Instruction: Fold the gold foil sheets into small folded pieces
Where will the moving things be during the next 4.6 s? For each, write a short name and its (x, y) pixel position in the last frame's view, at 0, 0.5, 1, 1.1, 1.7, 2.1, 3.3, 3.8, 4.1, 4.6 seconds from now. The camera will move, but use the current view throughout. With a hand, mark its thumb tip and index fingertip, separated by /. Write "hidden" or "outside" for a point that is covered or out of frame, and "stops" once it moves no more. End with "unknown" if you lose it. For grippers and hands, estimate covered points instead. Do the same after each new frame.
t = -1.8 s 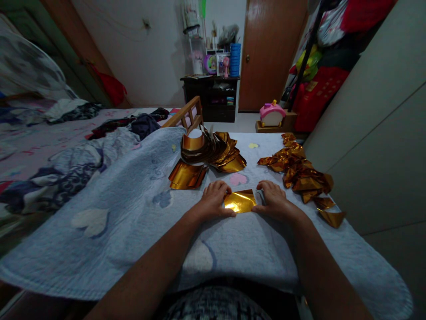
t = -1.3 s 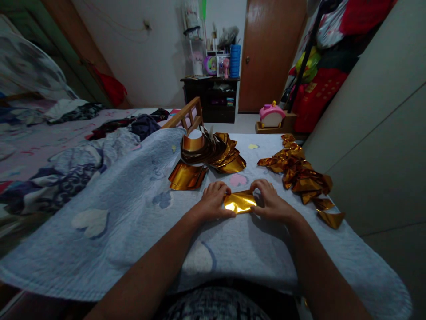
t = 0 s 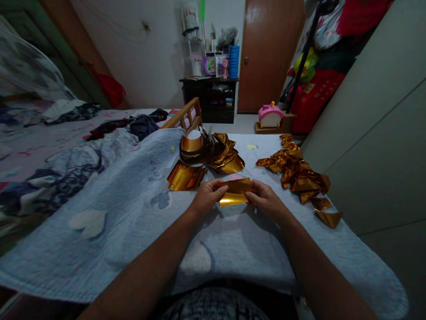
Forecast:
gold foil sheet with white backing: (234, 192) (238, 212) (238, 197) (237, 201) (237, 196) (241, 194) (236, 194) (236, 194) (238, 197) (238, 199)
left hand: (231, 188)/(229, 189) (234, 201)/(231, 198) (230, 190)/(226, 184) (231, 190)/(227, 185) (232, 191)/(231, 179) (233, 194)/(235, 191) (231, 205)/(234, 198) (230, 202)/(234, 203) (230, 205)/(233, 208) (230, 207)/(234, 209)
right hand: (244, 195)/(240, 189) (242, 199)/(243, 197) (241, 200)/(242, 189) (240, 202)/(241, 191) (243, 192)/(248, 187) (245, 190)/(251, 188) (242, 199)/(240, 202) (241, 200)/(240, 203) (245, 193)/(242, 189) (244, 194)/(242, 195)

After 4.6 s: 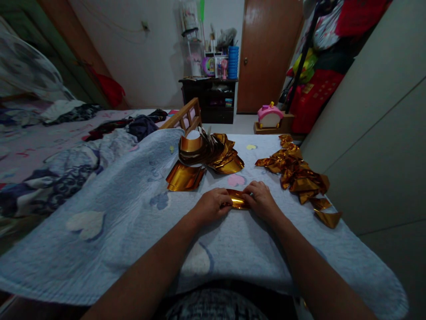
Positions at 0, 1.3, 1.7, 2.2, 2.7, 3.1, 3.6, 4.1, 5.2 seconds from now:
left hand: (230, 208)/(233, 210) (226, 202)/(227, 206) (225, 201)/(223, 204) (225, 202)/(224, 203) (224, 201)/(223, 203) (226, 200)/(224, 201) (225, 205)/(222, 205) (225, 200)/(224, 203) (224, 198)/(223, 199)
right hand: (243, 194)/(242, 196) (242, 199)/(243, 204) (242, 199)/(244, 203) (241, 200)/(244, 203) (242, 199)/(244, 202) (242, 198)/(244, 202) (241, 199)/(244, 202) (241, 199)/(244, 201) (243, 198)/(244, 198)

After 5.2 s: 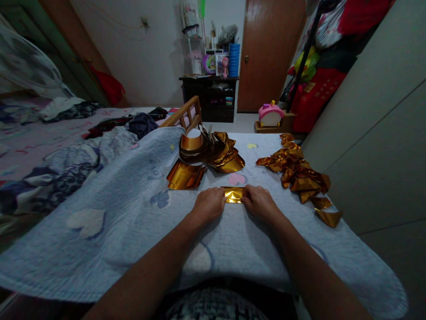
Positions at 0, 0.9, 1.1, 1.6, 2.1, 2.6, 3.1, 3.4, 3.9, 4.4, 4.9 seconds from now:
left hand: (224, 197)/(223, 198) (225, 198)/(219, 197) (221, 197)/(217, 198) (221, 197)/(218, 197) (221, 198)/(218, 197) (221, 197)/(220, 197) (228, 199)/(229, 193) (231, 193)/(231, 196) (233, 194)/(233, 195) (228, 183)/(226, 190) (226, 181)/(226, 186)
right hand: (243, 197)/(244, 197) (232, 195)/(235, 198) (229, 195)/(235, 196) (232, 197)/(236, 193) (249, 198)/(253, 187) (244, 200)/(242, 196) (242, 195)/(239, 199) (238, 197)/(234, 198) (235, 195)/(232, 200) (242, 192)/(242, 201) (241, 194)/(240, 193)

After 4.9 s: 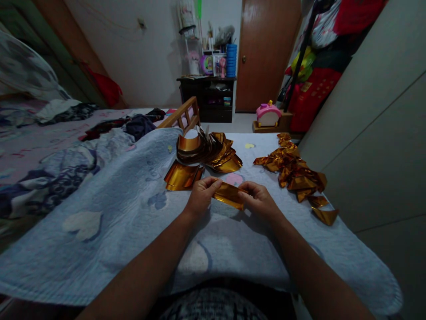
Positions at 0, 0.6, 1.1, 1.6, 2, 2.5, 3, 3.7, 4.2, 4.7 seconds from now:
gold foil sheet with white backing: (228, 195) (228, 183) (230, 186) (233, 189) (236, 191) (237, 184) (233, 185) (235, 190) (233, 190) (231, 191)
left hand: (223, 181)/(223, 186) (229, 183)/(228, 184) (228, 186)/(230, 185) (232, 194)/(239, 185) (232, 191)/(229, 177) (234, 193)/(225, 179) (229, 188)/(227, 185) (224, 193)/(227, 187) (215, 196)/(227, 187) (212, 199)/(228, 187)
right hand: (239, 194)/(237, 193) (240, 195)/(239, 198) (237, 194)/(236, 186) (236, 195)/(234, 196) (241, 189)/(241, 192) (248, 183)/(248, 185) (244, 184)/(245, 182) (250, 193)/(244, 187) (249, 196)/(242, 190) (247, 198)/(238, 193)

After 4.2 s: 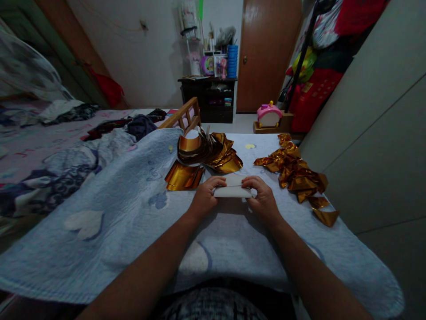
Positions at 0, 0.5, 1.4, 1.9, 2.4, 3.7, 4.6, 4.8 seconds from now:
left hand: (215, 196)/(227, 187) (213, 199)/(228, 187) (222, 202)/(230, 191) (221, 195)/(224, 181) (223, 183)/(218, 179) (223, 190)/(226, 188) (228, 190)/(233, 188) (232, 198)/(232, 189)
right hand: (249, 196)/(242, 190) (248, 198)/(238, 193) (245, 202)/(238, 198) (249, 198)/(241, 192) (248, 194)/(241, 190) (238, 205)/(232, 194) (240, 191)/(240, 193) (242, 189)/(244, 191)

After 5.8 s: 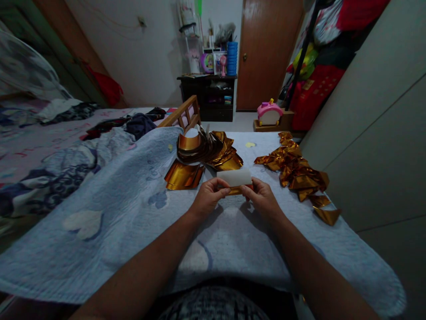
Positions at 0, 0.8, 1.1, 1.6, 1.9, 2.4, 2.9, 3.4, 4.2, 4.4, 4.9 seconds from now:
left hand: (232, 190)/(227, 189) (233, 190)/(227, 189) (233, 190)/(227, 190) (234, 190)/(227, 189) (233, 189)/(225, 181) (234, 188)/(231, 182) (230, 188)/(224, 190) (229, 189)/(219, 196) (227, 183)/(224, 187) (227, 186)/(225, 190) (226, 189)/(222, 192)
right hand: (240, 187)/(240, 187) (242, 186)/(242, 190) (243, 185)/(244, 191) (244, 185)/(244, 192) (244, 185)/(242, 190) (245, 183)/(243, 189) (240, 186)/(240, 193) (237, 188)/(237, 194) (243, 184)/(244, 189) (245, 185)/(249, 193) (245, 188)/(246, 187)

